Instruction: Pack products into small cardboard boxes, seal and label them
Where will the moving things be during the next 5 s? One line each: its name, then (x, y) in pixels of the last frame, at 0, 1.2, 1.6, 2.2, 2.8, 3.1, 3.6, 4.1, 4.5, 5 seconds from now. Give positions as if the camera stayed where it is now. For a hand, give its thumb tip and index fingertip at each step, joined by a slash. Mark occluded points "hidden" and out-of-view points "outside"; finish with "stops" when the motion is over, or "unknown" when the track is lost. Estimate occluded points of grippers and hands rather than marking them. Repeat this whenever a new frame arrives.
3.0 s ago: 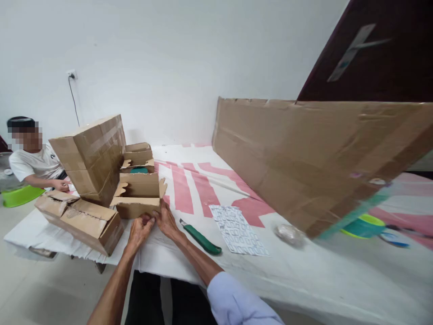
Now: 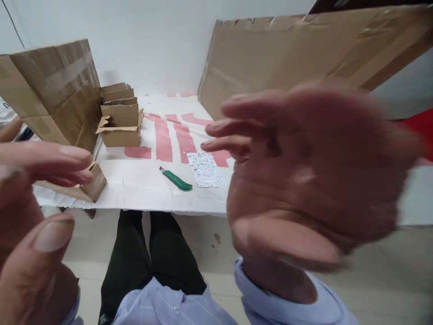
small cardboard box with torn seam: (87, 183) (77, 178) (89, 174) (114, 178) (107, 185) (111, 187) (117, 194) (134, 192) (137, 191) (131, 194)

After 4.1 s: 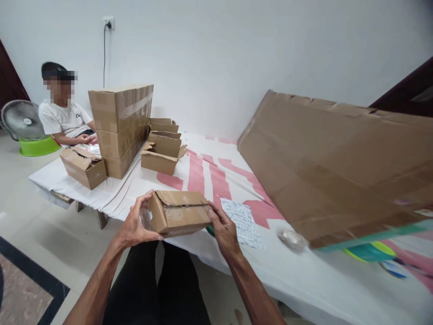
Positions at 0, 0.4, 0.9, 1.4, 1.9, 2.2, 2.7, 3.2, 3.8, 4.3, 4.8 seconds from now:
small cardboard box with torn seam: (177, 213) (180, 213) (174, 213) (172, 215) (172, 215) (167, 211) stops
green utility knife: (210, 231) (210, 231) (210, 231) (210, 231) (210, 231) (209, 221) (217, 207) (184, 198) (167, 196) (182, 195) (216, 194)
left hand: (165, 240)/(153, 195) (171, 242)/(157, 195) (159, 237)/(150, 200) (153, 227)/(147, 205) (152, 222)/(150, 202) (147, 216)/(146, 199) (146, 216)/(145, 198) (147, 219)/(145, 197) (148, 219)/(146, 197) (147, 218)/(145, 198) (146, 216)/(145, 196)
right hand: (209, 209)/(205, 202) (210, 208)/(206, 202) (206, 210)/(203, 202) (198, 216)/(199, 205) (214, 223)/(213, 218) (212, 229)/(211, 222) (223, 212)/(220, 215) (189, 197)/(185, 202) (175, 195)/(172, 198) (185, 193)/(186, 199) (216, 194)/(215, 197)

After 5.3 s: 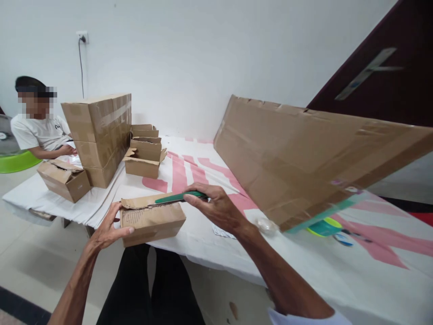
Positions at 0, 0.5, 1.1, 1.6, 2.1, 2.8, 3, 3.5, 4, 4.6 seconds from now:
green utility knife: (179, 197) (157, 203) (213, 192) (195, 221) (199, 223) (209, 229) stops
left hand: (131, 228)/(129, 205) (132, 229)/(130, 205) (131, 227)/(127, 199) (131, 224)/(124, 193) (127, 218)/(124, 194) (133, 236)/(126, 194) (134, 233)/(125, 193) (135, 234)/(125, 194) (134, 235)/(125, 193) (137, 238)/(126, 193)
right hand: (185, 195)/(184, 199) (161, 201)/(161, 203) (217, 192)/(212, 193) (198, 225)/(195, 219) (164, 218)/(161, 203) (172, 238)/(166, 236) (171, 238)/(165, 234) (167, 218)/(167, 213) (174, 203)/(170, 197) (172, 206)/(171, 209)

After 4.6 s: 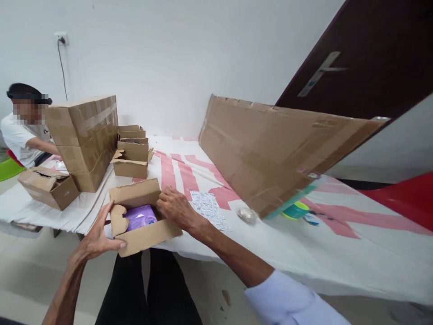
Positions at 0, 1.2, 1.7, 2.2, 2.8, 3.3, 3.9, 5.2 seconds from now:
purple plastic packet: (141, 218) hidden (143, 214) (156, 193) (141, 187) (143, 196) (143, 181) (103, 167)
left hand: (126, 242)/(115, 198) (128, 242)/(118, 199) (128, 239)/(119, 197) (120, 196)/(120, 196) (132, 192)/(125, 173) (138, 208)/(127, 181) (138, 199)/(121, 167) (103, 181)/(85, 162)

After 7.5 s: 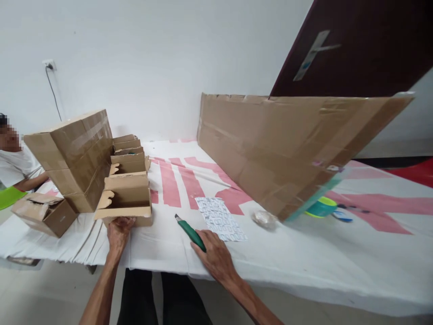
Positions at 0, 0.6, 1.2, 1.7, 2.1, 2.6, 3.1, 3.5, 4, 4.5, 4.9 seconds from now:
small cardboard box with torn seam: (126, 200) (128, 197) (129, 194) (127, 197) (128, 189) (128, 180) (129, 177) (131, 172) (131, 172) (130, 178) (130, 178)
left hand: (133, 217)/(130, 226) (135, 211)/(131, 219) (133, 207)/(130, 214) (133, 213)/(128, 220) (133, 204)/(129, 211) (134, 193)/(130, 198) (134, 189)/(131, 195) (138, 185)/(137, 192) (145, 187)/(142, 191) (152, 227)/(154, 226) (144, 265)/(152, 272)
right hand: (194, 240)/(193, 232) (197, 241)/(195, 233) (197, 242)/(194, 233) (157, 225)/(161, 203) (143, 206)/(147, 193) (143, 195)/(146, 184) (181, 231)/(176, 220) (196, 237)/(190, 226) (195, 237)/(189, 226) (193, 237)/(189, 228) (194, 240)/(190, 231)

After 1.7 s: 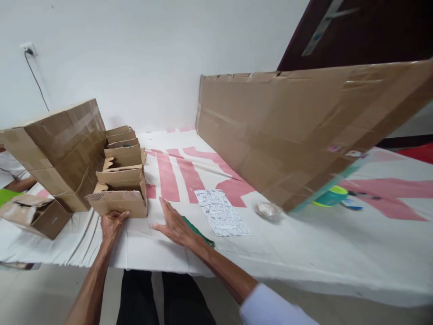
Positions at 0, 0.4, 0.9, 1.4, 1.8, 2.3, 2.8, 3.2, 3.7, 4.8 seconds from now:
small cardboard box with torn seam: (120, 195) (121, 186) (122, 176) (122, 173) (125, 168) (125, 167) (124, 174) stops
left hand: (128, 211)/(124, 219) (128, 201)/(124, 208) (129, 189)/(125, 195) (129, 185)/(127, 191) (133, 181)/(133, 188) (141, 182)/(138, 187) (147, 226)/(151, 225) (140, 268)/(148, 274) (154, 302)/(154, 319) (104, 292)/(107, 290)
right hand: (153, 223)/(157, 199) (139, 203)/(143, 189) (139, 191)/(142, 179) (179, 227)/(173, 217) (194, 233)/(188, 222) (193, 233)/(188, 222) (191, 233)/(187, 223) (192, 236)/(188, 226) stops

